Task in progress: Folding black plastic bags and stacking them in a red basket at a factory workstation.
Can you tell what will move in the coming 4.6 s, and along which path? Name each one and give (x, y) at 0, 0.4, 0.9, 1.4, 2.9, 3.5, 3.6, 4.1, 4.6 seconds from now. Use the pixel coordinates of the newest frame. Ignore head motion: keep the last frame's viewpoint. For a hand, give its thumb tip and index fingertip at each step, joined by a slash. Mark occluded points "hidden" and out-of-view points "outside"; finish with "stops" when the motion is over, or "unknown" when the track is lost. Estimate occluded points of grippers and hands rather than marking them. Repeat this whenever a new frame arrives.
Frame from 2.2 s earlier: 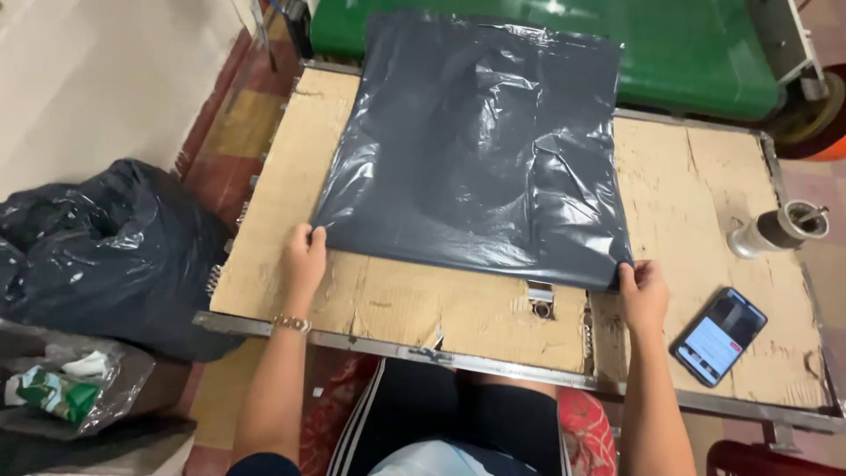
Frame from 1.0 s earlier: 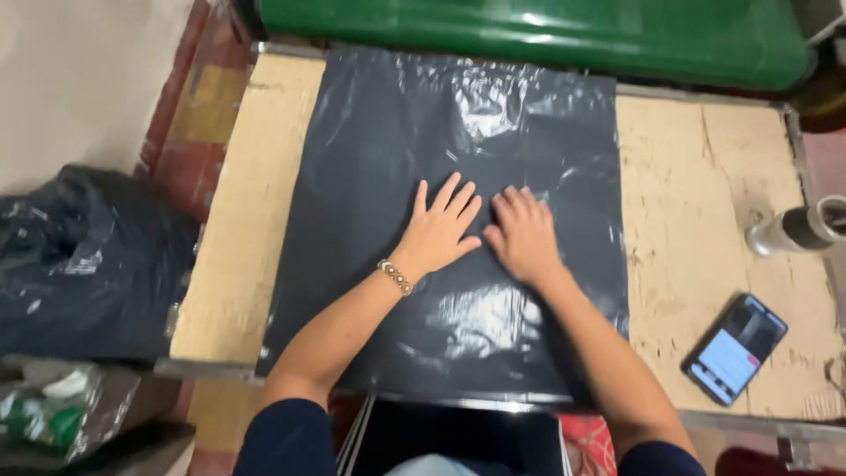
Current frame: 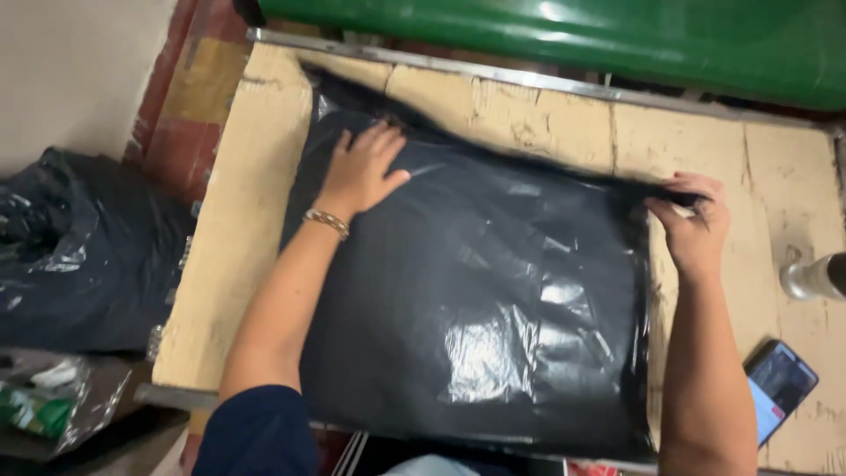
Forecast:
black plastic bag bundle: (476, 278) (471, 287) (474, 294) (482, 266) (477, 337) (474, 325) (474, 327) (469, 360) (546, 339)
left hand: (406, 173)/(402, 138) (317, 181)/(318, 153) (362, 157)/(386, 143) (337, 131)/(328, 129) (408, 375)/(380, 327) (400, 302)/(364, 249) (357, 319)/(309, 268) (397, 460)/(373, 438) (446, 300)/(434, 309)
right hand: (648, 199)/(666, 189) (626, 234)/(625, 226) (609, 191)/(599, 173) (693, 184)/(694, 176) (527, 377)/(565, 333) (534, 289)/(569, 252) (573, 288)/(619, 259) (398, 445)/(406, 401) (513, 421)/(512, 409)

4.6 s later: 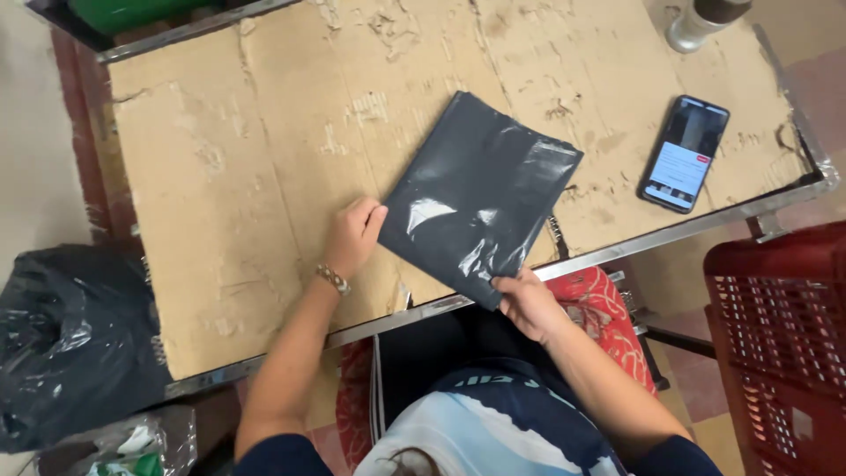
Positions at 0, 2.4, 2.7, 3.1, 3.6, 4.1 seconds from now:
black plastic bag bundle: (480, 196) outside outside outside hidden hidden
left hand: (385, 206)/(381, 219) (551, 246)/(554, 224) (442, 212)/(438, 195) (363, 158)/(359, 153) (372, 165)/(368, 160) (374, 167)/(374, 167)

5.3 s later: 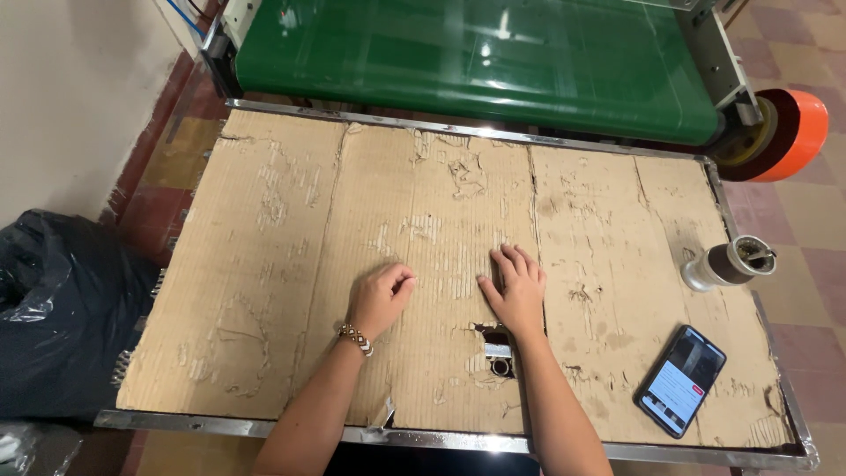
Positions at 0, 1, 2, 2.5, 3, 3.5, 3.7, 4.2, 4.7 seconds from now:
black plastic bag bundle: hidden hidden (433, 83) (399, 319) (415, 223) (410, 226) (407, 266) (410, 263) (421, 269)
left hand: (412, 279)/(411, 279) (433, 138)/(426, 149) (400, 138)/(396, 157) (338, 260)/(333, 278) (307, 119)/(283, 77) (220, 313)/(216, 328) (224, 370)/(205, 383) (383, 338)/(369, 294) (399, 187)/(395, 174)
right hand: (480, 280)/(491, 254) (479, 279)/(493, 285) (513, 273)/(516, 268) (564, 335)/(567, 329) (591, 251)/(585, 266) (589, 341)/(608, 321) (585, 393)/(600, 374) (508, 331)/(527, 293) (527, 164)/(555, 157)

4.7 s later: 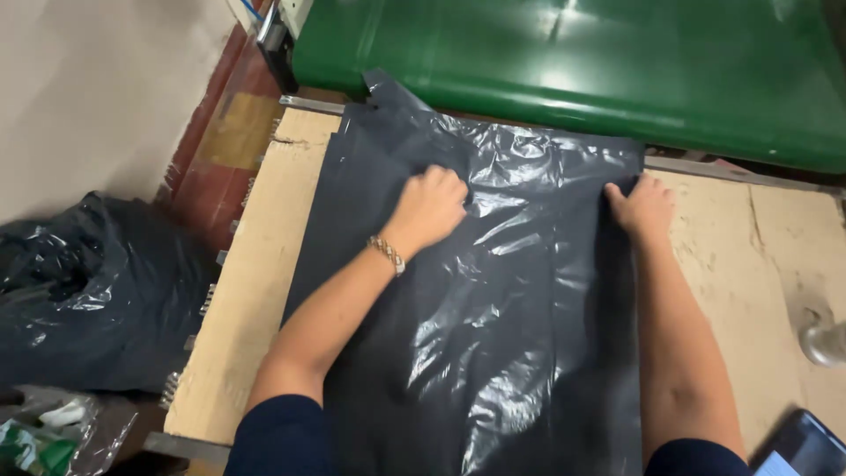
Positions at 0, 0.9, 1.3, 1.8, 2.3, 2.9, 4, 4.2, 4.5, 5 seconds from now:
black plastic bag bundle: (476, 297) (485, 273) (481, 282) (487, 279) (479, 270) (481, 269) (471, 273) (471, 272) (489, 298) (474, 337)
left hand: (461, 210)/(458, 197) (404, 82)/(383, 107) (385, 198)/(368, 194) (417, 147)/(418, 146) (509, 214)/(514, 190) (397, 280)/(424, 255) (469, 243)/(479, 204) (468, 241)/(477, 207) (434, 237)/(441, 201) (330, 216)/(327, 204)
right hand: (607, 187)/(641, 180) (578, 143)/(589, 145) (549, 310)/(558, 305) (597, 253)/(595, 236) (543, 168)/(541, 168) (597, 333)/(585, 290) (599, 187)/(635, 186) (599, 180)/(620, 177) (646, 238)/(669, 222) (642, 265)/(639, 273)

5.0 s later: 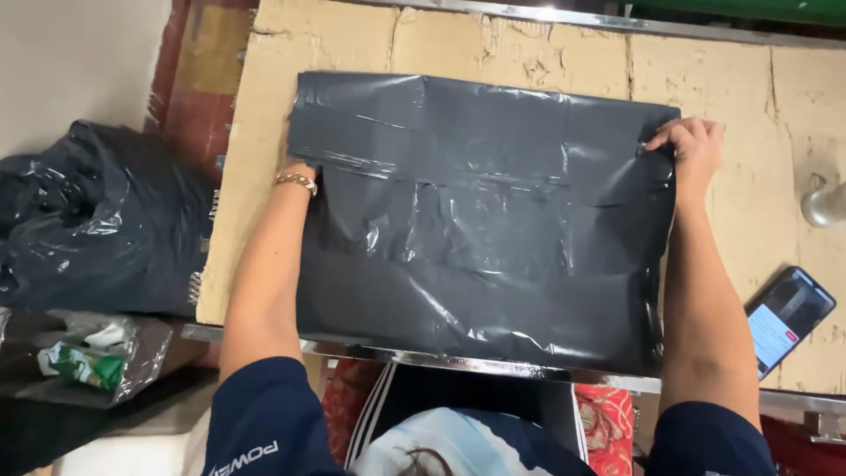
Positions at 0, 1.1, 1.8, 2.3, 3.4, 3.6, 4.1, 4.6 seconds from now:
black plastic bag bundle: (482, 222) (487, 238) (483, 258) (476, 251) (486, 240) (485, 284) (557, 253) (597, 310)
left hand: (330, 107)/(325, 100) (348, 102)/(361, 104) (294, 276)/(304, 277) (465, 308)/(474, 263) (359, 285)/(350, 281) (445, 352)/(428, 334) (468, 234)/(452, 245) (562, 304)/(567, 293)
right hand: (652, 136)/(649, 144) (622, 144)/(626, 119) (645, 325)/(647, 326) (477, 328)/(492, 267) (444, 301)/(453, 250) (431, 370)/(434, 339) (561, 315)/(548, 309) (598, 351)/(612, 319)

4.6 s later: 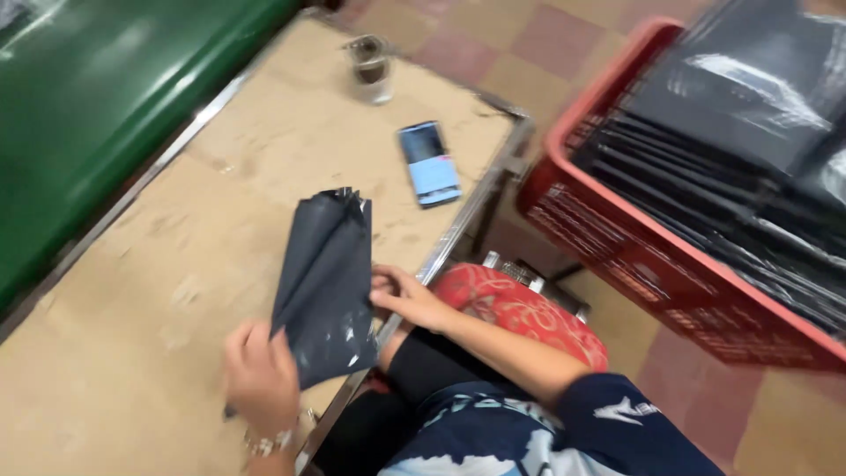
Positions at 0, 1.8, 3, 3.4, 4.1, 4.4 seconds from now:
black plastic bag bundle: (324, 291) (652, 117) hidden hidden hidden hidden
left hand: (274, 327)/(265, 320) (336, 341)/(336, 325) (199, 327)/(198, 325) (197, 329)/(198, 328) (199, 329)/(196, 327) (192, 336)/(172, 334)
right hand: (377, 297)/(371, 269) (654, 3)/outside (249, 248)/(244, 251) stops

